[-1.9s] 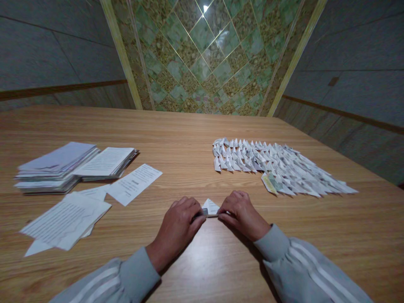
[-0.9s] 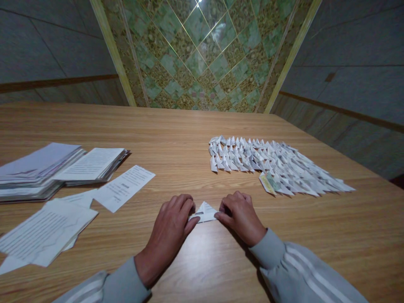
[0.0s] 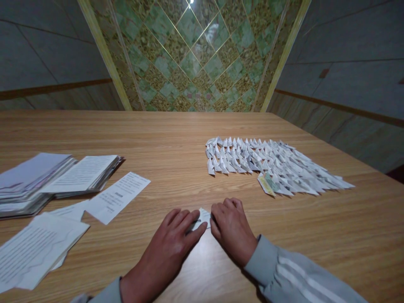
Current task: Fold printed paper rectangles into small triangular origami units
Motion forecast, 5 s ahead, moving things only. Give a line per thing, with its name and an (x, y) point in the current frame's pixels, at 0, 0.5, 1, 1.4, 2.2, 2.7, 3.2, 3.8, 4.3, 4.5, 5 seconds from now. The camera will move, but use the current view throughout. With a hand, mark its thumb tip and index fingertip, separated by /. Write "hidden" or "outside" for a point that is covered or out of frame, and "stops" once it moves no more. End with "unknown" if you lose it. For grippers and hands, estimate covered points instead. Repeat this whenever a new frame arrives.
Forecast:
small folded printed paper: (203, 220) (200, 221) (198, 218) (203, 224) (199, 221) (198, 218) (197, 212) (196, 216) (203, 220) (203, 223) (203, 226)
left hand: (194, 234)/(208, 225) (191, 229)/(195, 231) (186, 222)/(191, 226) (203, 225)/(202, 228) (189, 214)/(188, 224) (185, 207)/(183, 216) (205, 228)/(205, 228) (203, 228)/(198, 220) (206, 236)/(204, 231) (208, 236)/(204, 218) (206, 234)/(207, 220)
right hand: (214, 218)/(213, 220) (210, 218)/(209, 221) (204, 223)/(207, 224) (205, 221)/(208, 227) (210, 219)/(214, 225) (212, 217)/(217, 222) (210, 217)/(211, 226) (201, 234)/(201, 238) (205, 227)/(206, 224) (204, 226)/(205, 221) (204, 224)/(205, 215)

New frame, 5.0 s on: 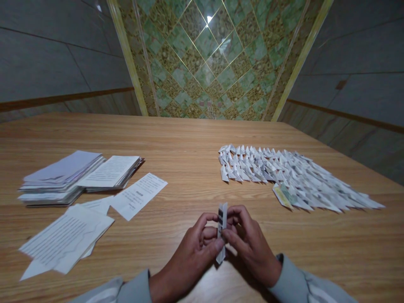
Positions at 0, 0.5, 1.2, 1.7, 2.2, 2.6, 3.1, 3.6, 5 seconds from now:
small folded printed paper: (222, 231) (220, 229) (219, 229) (223, 221) (214, 228) (211, 233) (215, 249) (220, 237) (220, 241)
left hand: (226, 239)/(225, 225) (223, 233)/(219, 222) (223, 237)/(221, 243) (221, 235)/(217, 211) (212, 234)/(214, 215) (203, 228)/(206, 232) (210, 241)/(214, 248) (210, 226)/(216, 223) (215, 224)/(213, 238)
right hand: (222, 230)/(223, 221) (227, 225)/(229, 214) (219, 228)/(221, 227) (225, 229)/(223, 215) (224, 234)/(216, 226) (225, 241)/(217, 230) (218, 229)/(222, 234) (226, 220)/(227, 226) (223, 223)/(227, 235)

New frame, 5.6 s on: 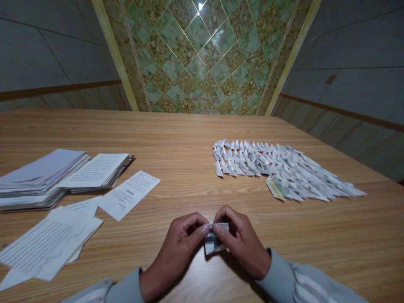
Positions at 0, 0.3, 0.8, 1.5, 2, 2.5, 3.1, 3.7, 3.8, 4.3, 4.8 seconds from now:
small folded printed paper: (215, 239) (221, 225) (219, 220) (219, 224) (220, 228) (218, 229) (217, 228) (218, 227) (219, 231) (216, 241) (206, 225)
left hand: (211, 226)/(208, 238) (205, 217)/(208, 218) (212, 224)/(213, 227) (209, 228)/(205, 223) (215, 234)/(218, 236) (216, 236)/(219, 240) (214, 234)/(214, 243) (212, 226)/(213, 234) (212, 227)/(214, 232) (214, 227)/(213, 235) (203, 213)/(205, 221)
right hand: (213, 224)/(217, 232) (221, 212)/(224, 223) (216, 217)/(220, 218) (214, 227)/(214, 219) (214, 223)/(217, 223) (216, 223)/(217, 229) (219, 221)/(214, 228) (220, 214)/(220, 224) (219, 215)/(219, 224) (216, 221)/(217, 232) (216, 219)/(218, 229)

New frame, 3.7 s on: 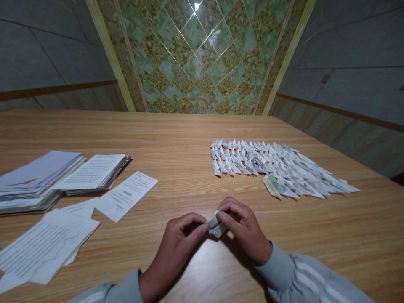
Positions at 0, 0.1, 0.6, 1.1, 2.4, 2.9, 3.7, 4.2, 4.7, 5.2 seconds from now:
small folded printed paper: (216, 226) (217, 230) (214, 239) (203, 224) (209, 217) (208, 218) (206, 218) (205, 228) stops
left hand: (210, 225)/(211, 233) (210, 226)/(212, 231) (211, 226)/(211, 234) (201, 213)/(203, 220) (209, 218)/(206, 223) (202, 213)/(200, 199) (198, 223)/(201, 225) (201, 220)/(205, 220) (201, 230)/(203, 231) (200, 227)/(202, 229)
right hand: (217, 213)/(218, 223) (217, 213)/(217, 223) (213, 219)/(215, 231) (214, 218)/(216, 228) (218, 212)/(215, 205) (222, 210)/(213, 208) (212, 228)/(212, 232) (212, 236)/(207, 229) (213, 229)/(214, 232) (213, 226)/(216, 230)

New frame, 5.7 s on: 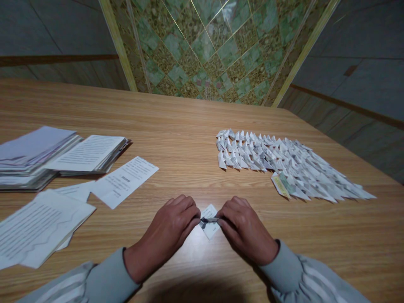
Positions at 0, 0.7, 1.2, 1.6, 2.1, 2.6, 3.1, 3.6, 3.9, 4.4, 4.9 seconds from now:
small folded printed paper: (210, 221) (210, 221) (210, 220) (210, 220) (211, 220) (211, 220) (211, 220) (212, 226) (209, 222) (216, 223) (221, 222)
left hand: (199, 216)/(197, 222) (200, 216)/(199, 221) (201, 213)/(199, 219) (202, 213)/(197, 217) (206, 215)/(211, 218) (207, 220)/(208, 220) (205, 213)/(201, 211) (209, 219)/(204, 222) (208, 217)/(206, 216) (213, 221)/(209, 217) (215, 219)/(211, 226)
right hand: (218, 219)/(217, 222) (219, 218)/(219, 223) (216, 214)/(221, 220) (215, 213)/(220, 216) (217, 212)/(222, 214) (215, 215)/(220, 216) (217, 215)/(220, 215) (214, 220)/(216, 214) (216, 216)/(218, 218) (212, 218)/(224, 230) (218, 219)/(221, 229)

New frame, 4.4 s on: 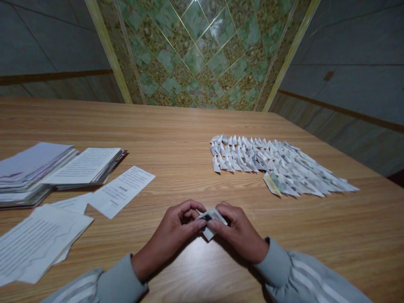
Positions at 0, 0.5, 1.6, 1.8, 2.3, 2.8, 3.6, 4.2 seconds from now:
small folded printed paper: (211, 224) (215, 222) (213, 224) (211, 223) (210, 219) (206, 218) stops
left hand: (208, 221)/(205, 219) (209, 220)/(207, 227) (207, 222)/(205, 223) (206, 223)/(203, 223) (205, 219)/(203, 213) (203, 222)/(202, 217) (203, 227)/(199, 230) (199, 221)/(194, 226)
right hand: (207, 219)/(220, 230) (212, 219)/(216, 229) (210, 217)/(218, 228) (214, 212)/(216, 221) (221, 202)/(224, 224) (214, 218)/(215, 223) (210, 224)/(212, 226) (210, 221)/(213, 222)

